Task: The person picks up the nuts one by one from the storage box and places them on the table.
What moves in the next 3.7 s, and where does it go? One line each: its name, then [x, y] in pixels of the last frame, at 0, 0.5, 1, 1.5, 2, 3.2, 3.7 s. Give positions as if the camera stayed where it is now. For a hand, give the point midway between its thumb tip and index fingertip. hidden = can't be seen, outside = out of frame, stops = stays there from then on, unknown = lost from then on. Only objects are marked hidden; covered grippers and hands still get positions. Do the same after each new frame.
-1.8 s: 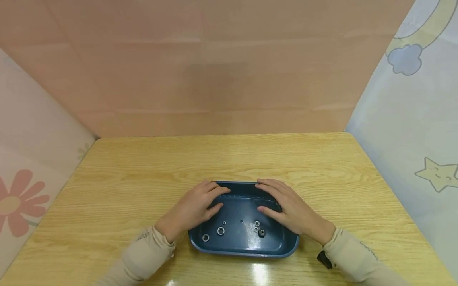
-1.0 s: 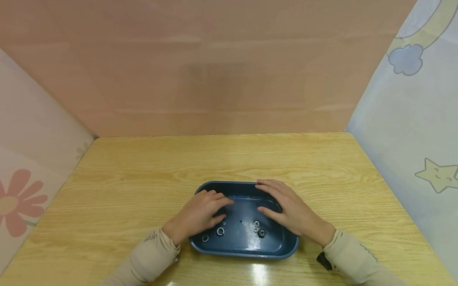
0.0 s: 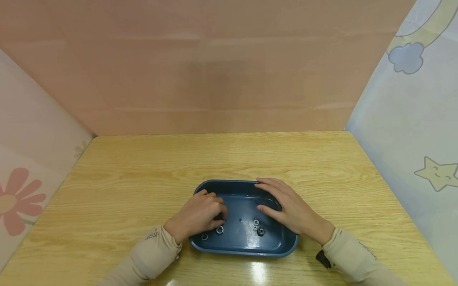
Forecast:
tiny silver nut: [224, 222] [223, 221] [225, 218] [226, 216] [223, 208] [193, 187] [185, 185]
left hand: [226, 225] [224, 226] [225, 222] [228, 220] [226, 212] [194, 189] [185, 187]

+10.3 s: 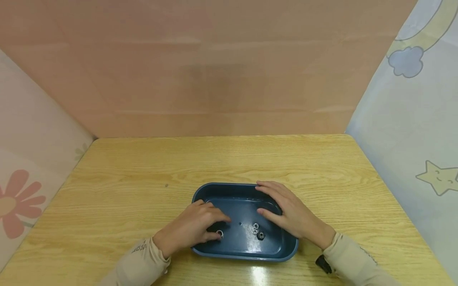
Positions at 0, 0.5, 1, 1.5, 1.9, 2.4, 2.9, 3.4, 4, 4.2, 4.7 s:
large silver hex nut: [220, 234] [220, 234] [220, 234] [219, 233] [221, 229] [221, 225] [220, 217] [211, 205] [199, 197] [194, 194] [185, 189]
left hand: [229, 235] [227, 239] [225, 241] [223, 240] [226, 236] [226, 231] [225, 223] [215, 210] [203, 201] [199, 197] [188, 191]

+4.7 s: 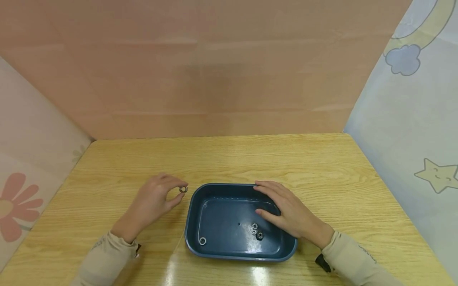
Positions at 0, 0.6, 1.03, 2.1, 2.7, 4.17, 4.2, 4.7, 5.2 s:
large silver hex nut: [183, 189] [172, 186] [165, 184] [155, 185] [153, 188] stops
left hand: [187, 191] [175, 188] [168, 186] [157, 189] [155, 193] [165, 188] [166, 188] [176, 191] [188, 197]

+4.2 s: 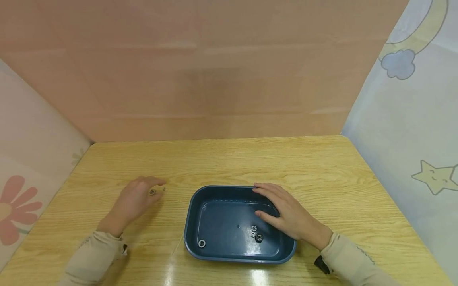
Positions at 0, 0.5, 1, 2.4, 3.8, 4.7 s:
left hand: [165, 190] [176, 193] [187, 198] [208, 220] [210, 244] [205, 250]

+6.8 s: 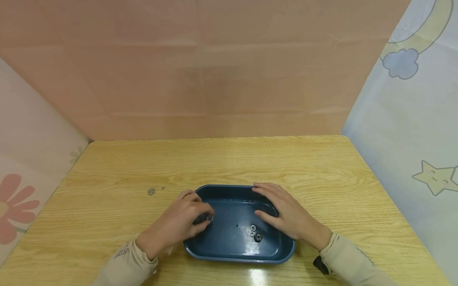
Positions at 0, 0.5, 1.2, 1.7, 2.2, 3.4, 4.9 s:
silver hex nut: [210, 218] [207, 214] [197, 205] [183, 199] [167, 195] [144, 193] [137, 201]
left hand: [213, 224] [211, 220] [200, 210] [185, 203] [168, 199] [146, 198] [138, 207]

